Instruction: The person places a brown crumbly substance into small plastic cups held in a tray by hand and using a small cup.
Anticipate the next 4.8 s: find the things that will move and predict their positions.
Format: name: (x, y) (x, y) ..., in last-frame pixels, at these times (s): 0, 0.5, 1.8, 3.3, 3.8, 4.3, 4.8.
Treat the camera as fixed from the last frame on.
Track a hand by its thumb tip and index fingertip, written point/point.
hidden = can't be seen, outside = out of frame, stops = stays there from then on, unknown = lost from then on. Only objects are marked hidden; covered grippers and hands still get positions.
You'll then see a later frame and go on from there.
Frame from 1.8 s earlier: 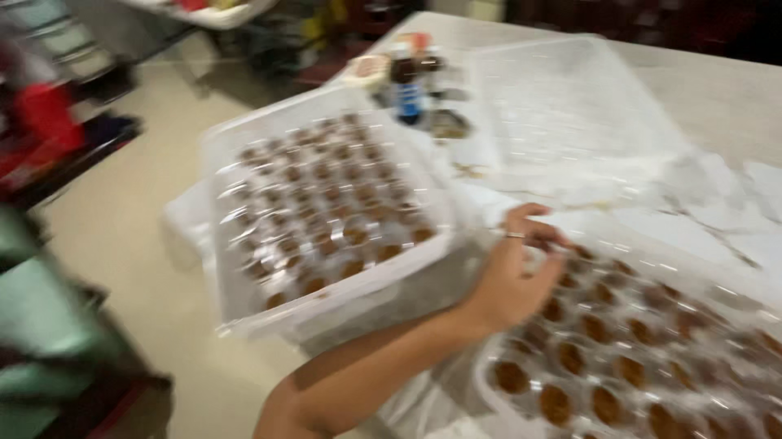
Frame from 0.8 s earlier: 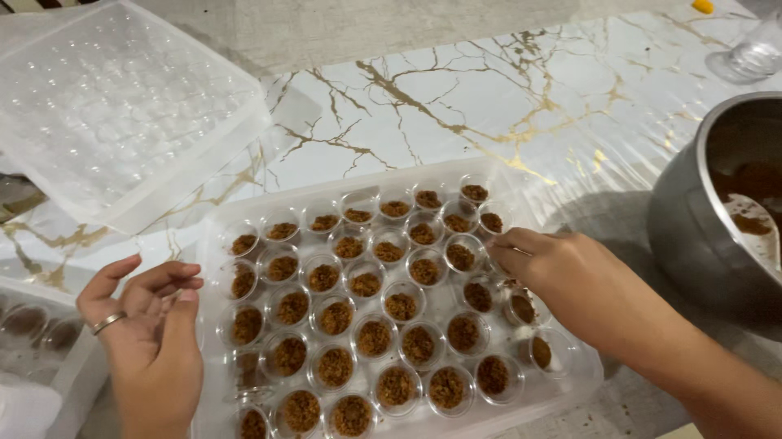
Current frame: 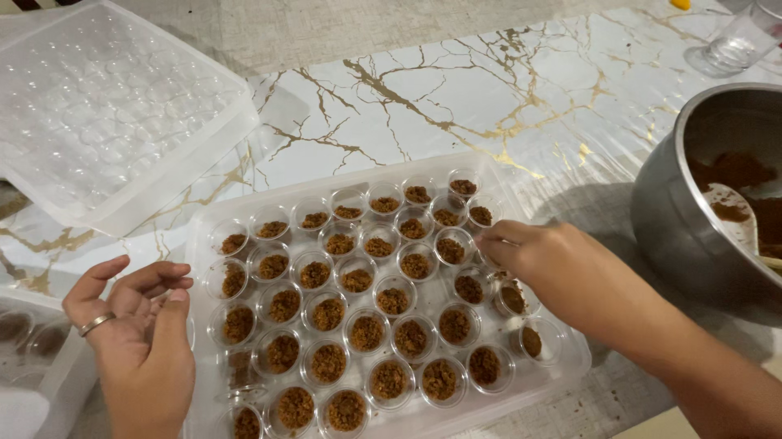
small clear plastic tamping cup: (489, 256) (494, 253) (493, 262) (474, 293) (469, 291) (466, 293) hidden
right hand: (528, 261)/(481, 242) (529, 252)/(473, 241) (533, 260)/(476, 237) (519, 300)/(460, 277) (511, 321)/(449, 284) (498, 304)/(452, 285) (513, 322)/(461, 284)

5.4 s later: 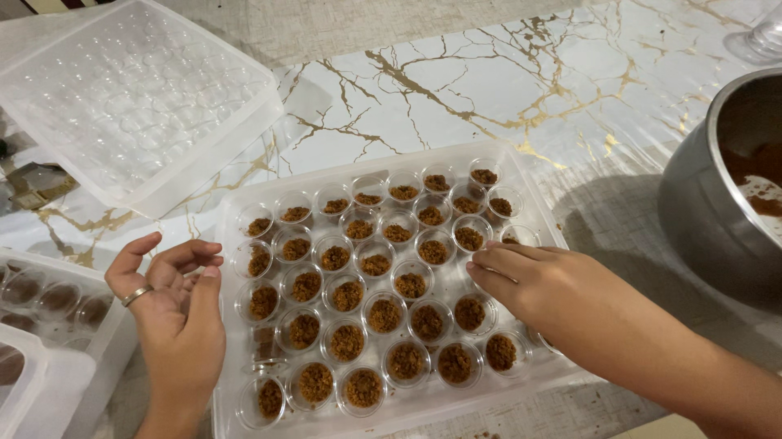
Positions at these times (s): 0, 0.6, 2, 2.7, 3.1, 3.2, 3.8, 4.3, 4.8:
small clear plastic tamping cup: hidden (482, 276) (488, 281) (509, 261) (496, 275) (489, 278) (503, 246) (474, 234) (471, 241)
right hand: (538, 305)/(474, 266) (520, 291)/(467, 263) (516, 281)/(468, 269) (558, 266)/(497, 246) (532, 280)/(480, 264) (523, 284)/(478, 269) (530, 252)/(487, 230) (504, 235)/(454, 218) (494, 239)/(454, 229)

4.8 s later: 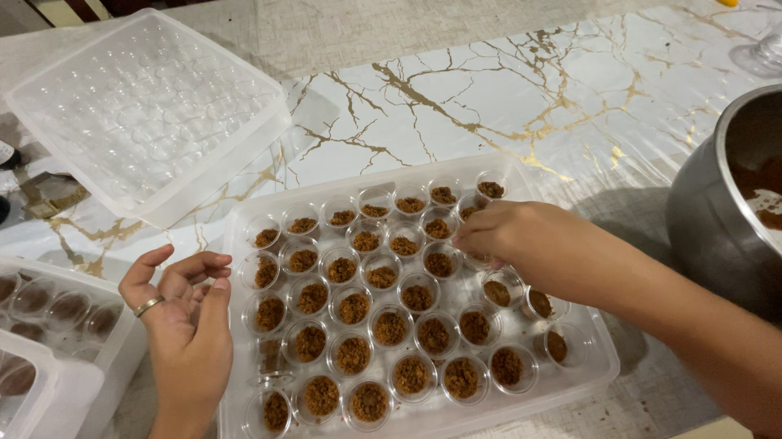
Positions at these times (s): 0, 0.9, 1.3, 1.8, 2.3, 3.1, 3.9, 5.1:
small clear plastic tamping cup: (478, 256) (483, 263) (484, 265) (494, 257) (483, 258) (484, 269) (483, 255) (522, 220)
left hand: (223, 281)/(171, 249) (221, 283)/(169, 250) (223, 283)/(172, 251) (222, 283)/(173, 250) (219, 282)/(174, 249) (220, 283)/(176, 251) (219, 284)/(176, 251) (205, 291)/(161, 263)
right hand: (500, 255)/(461, 244) (509, 266)/(465, 249) (516, 267)/(465, 248) (527, 256)/(478, 238) (513, 264)/(460, 241) (501, 263)/(460, 247) (517, 253)/(459, 236) (564, 226)/(511, 205)

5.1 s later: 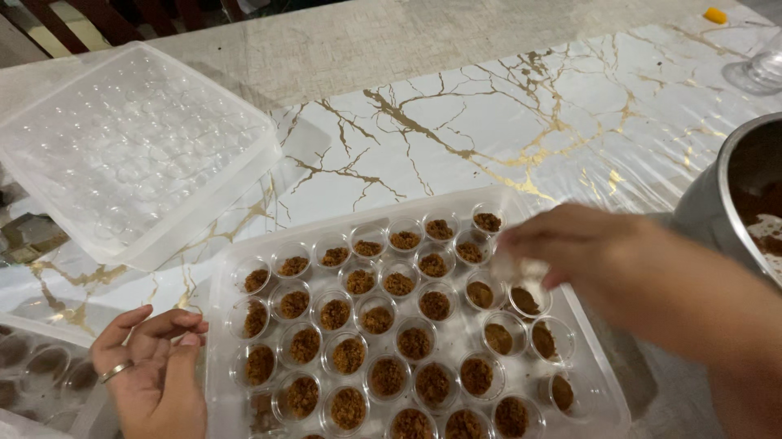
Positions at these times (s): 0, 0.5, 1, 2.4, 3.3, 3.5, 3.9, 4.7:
left hand: (190, 339)/(142, 313) (190, 340)/(142, 324) (188, 340)/(145, 322) (193, 334)/(151, 310) (194, 333)/(153, 309) stops
right hand: (563, 274)/(507, 252) (567, 256)/(506, 243) (550, 255)/(492, 238) (546, 262)/(490, 245) (551, 259)/(495, 241) (545, 261)/(491, 247) (547, 260)/(488, 242) (529, 268)/(480, 245)

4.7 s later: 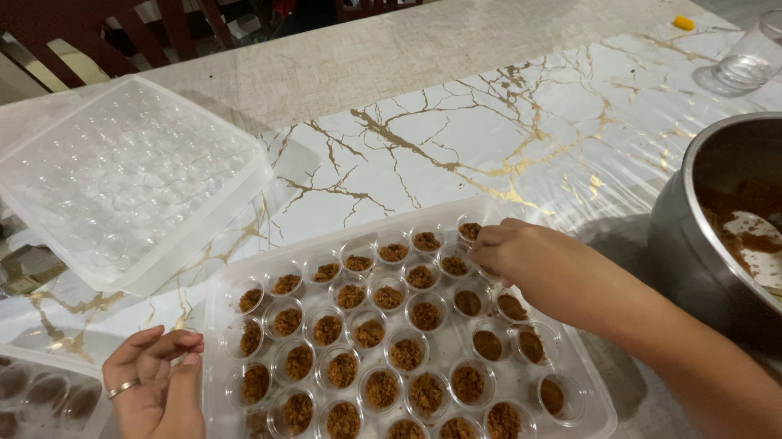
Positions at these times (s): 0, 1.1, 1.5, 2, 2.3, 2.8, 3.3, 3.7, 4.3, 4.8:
right hand: (510, 276)/(463, 256) (517, 266)/(470, 250) (517, 271)/(475, 258) (528, 269)/(469, 253) (525, 269)/(475, 260) (520, 266)/(468, 253) (514, 271)/(468, 251) (518, 266)/(479, 252) (523, 269)/(486, 261) (523, 268)/(484, 260)

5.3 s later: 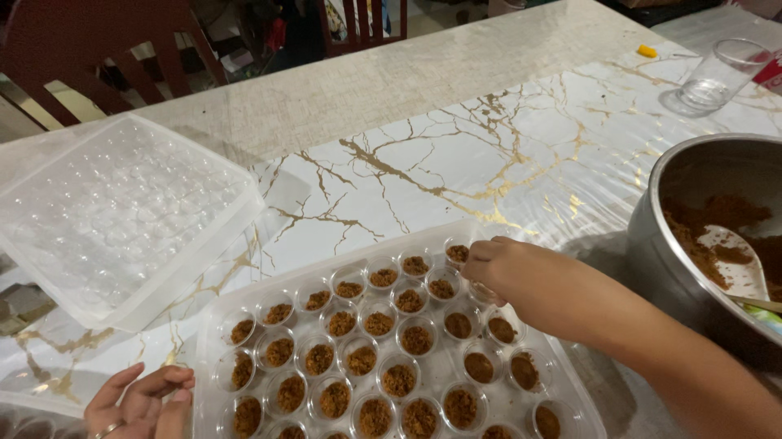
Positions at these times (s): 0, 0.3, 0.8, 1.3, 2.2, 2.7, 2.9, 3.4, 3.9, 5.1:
small clear plastic tamping cup: (481, 290) (477, 290) (483, 294) (482, 295) (486, 298) (484, 300) (490, 290) (504, 265) (464, 248) (459, 261)
left hand: (177, 389)/(136, 377) (170, 392)/(142, 380) (177, 391)/(138, 379) (182, 392)/(141, 381) (186, 385)/(178, 378) (188, 387)/(178, 384) (189, 383)/(179, 379) (178, 388)/(141, 382) (173, 395)/(136, 378) (176, 399)/(139, 384)
right hand: (516, 289)/(468, 278) (509, 290)/(471, 282) (509, 292)/(472, 284) (506, 294)/(475, 289) (511, 295)/(491, 297) (504, 297)/(489, 296) (504, 299)/(486, 293) (556, 276)/(490, 251) (507, 251)/(452, 229) (480, 257)/(447, 249)

